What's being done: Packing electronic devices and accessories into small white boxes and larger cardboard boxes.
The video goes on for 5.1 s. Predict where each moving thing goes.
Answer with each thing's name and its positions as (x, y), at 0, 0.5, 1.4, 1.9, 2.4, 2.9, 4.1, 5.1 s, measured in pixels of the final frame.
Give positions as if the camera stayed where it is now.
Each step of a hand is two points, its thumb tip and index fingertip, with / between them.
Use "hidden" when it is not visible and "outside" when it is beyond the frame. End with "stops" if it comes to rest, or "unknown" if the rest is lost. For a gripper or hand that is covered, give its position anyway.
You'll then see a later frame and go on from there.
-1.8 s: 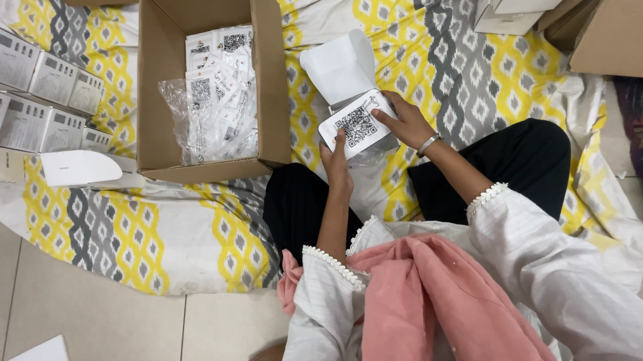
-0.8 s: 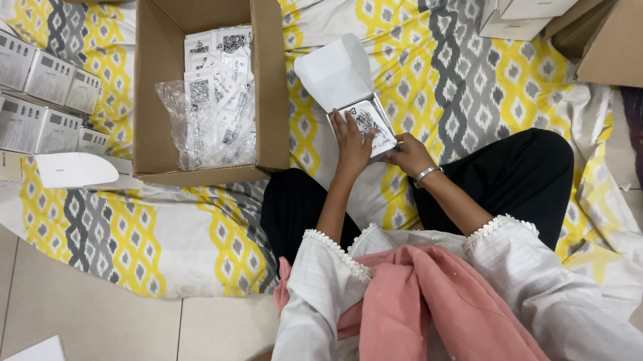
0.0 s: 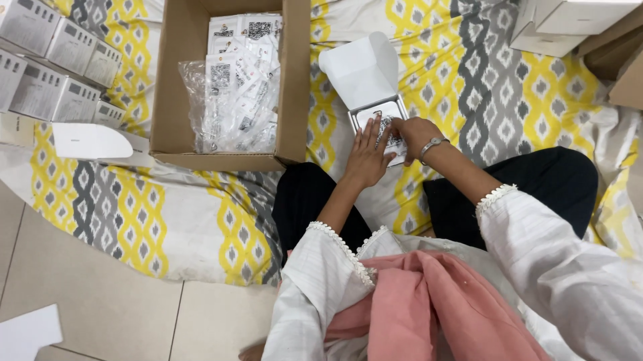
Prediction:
white QR-code device in plastic wrap: (380, 128) (395, 116) (395, 116) (395, 116) hidden hidden hidden hidden
small white JioVoiceBox box: (380, 130) (394, 117) (394, 117) (394, 117) (364, 140) (373, 134) (362, 150) (366, 161)
white QR-code card packet: hidden hidden (255, 6) (317, 78) (369, 148) (372, 131) (364, 163) hidden
left hand: (393, 152)/(387, 124) (250, 29)/(260, 17) outside (278, 65)/(286, 67) (348, 140)/(343, 134) (324, 109)/(322, 105) (313, 136)/(329, 121) (347, 163)/(340, 155)
right hand: (408, 162)/(396, 131) (277, 65)/(272, 64) (269, 55)/(273, 54) (345, 125)/(349, 118) (370, 169)/(377, 144) (354, 149)/(356, 121) (398, 128)/(388, 124) (383, 157)/(384, 147)

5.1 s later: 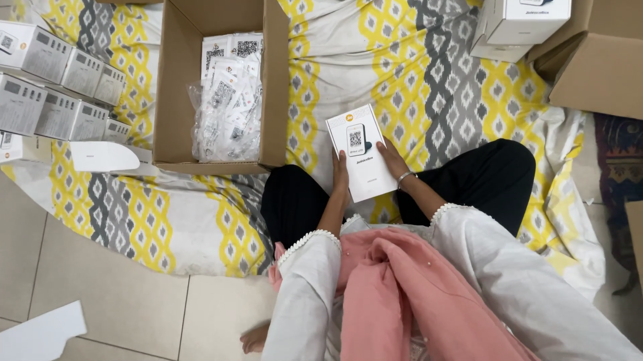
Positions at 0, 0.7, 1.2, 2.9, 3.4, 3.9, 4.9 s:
small white JioVoiceBox box: (362, 152) (368, 141) (363, 143) hidden hidden outside outside
left hand: (343, 153)/(337, 148) (352, 125)/(348, 120) (359, 155)/(335, 131) unknown
right hand: (378, 145)/(379, 138) (386, 116)/(394, 115) (371, 141)/(383, 112) unknown

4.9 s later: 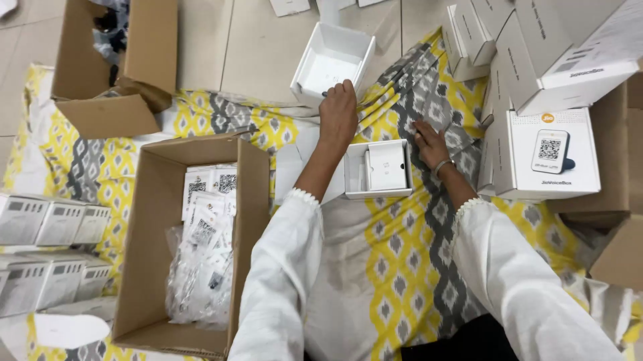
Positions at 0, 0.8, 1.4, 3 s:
open small white box with insert: (333, 65) (367, 298) (364, 295) (303, 264)
left hand: (347, 108)/(348, 99) (397, 306)/(384, 292) (354, 300)/(338, 280) (566, 189)/(567, 173)
right hand: (414, 137)/(412, 124) (390, 279)/(398, 251) (366, 299)/(363, 293) unknown

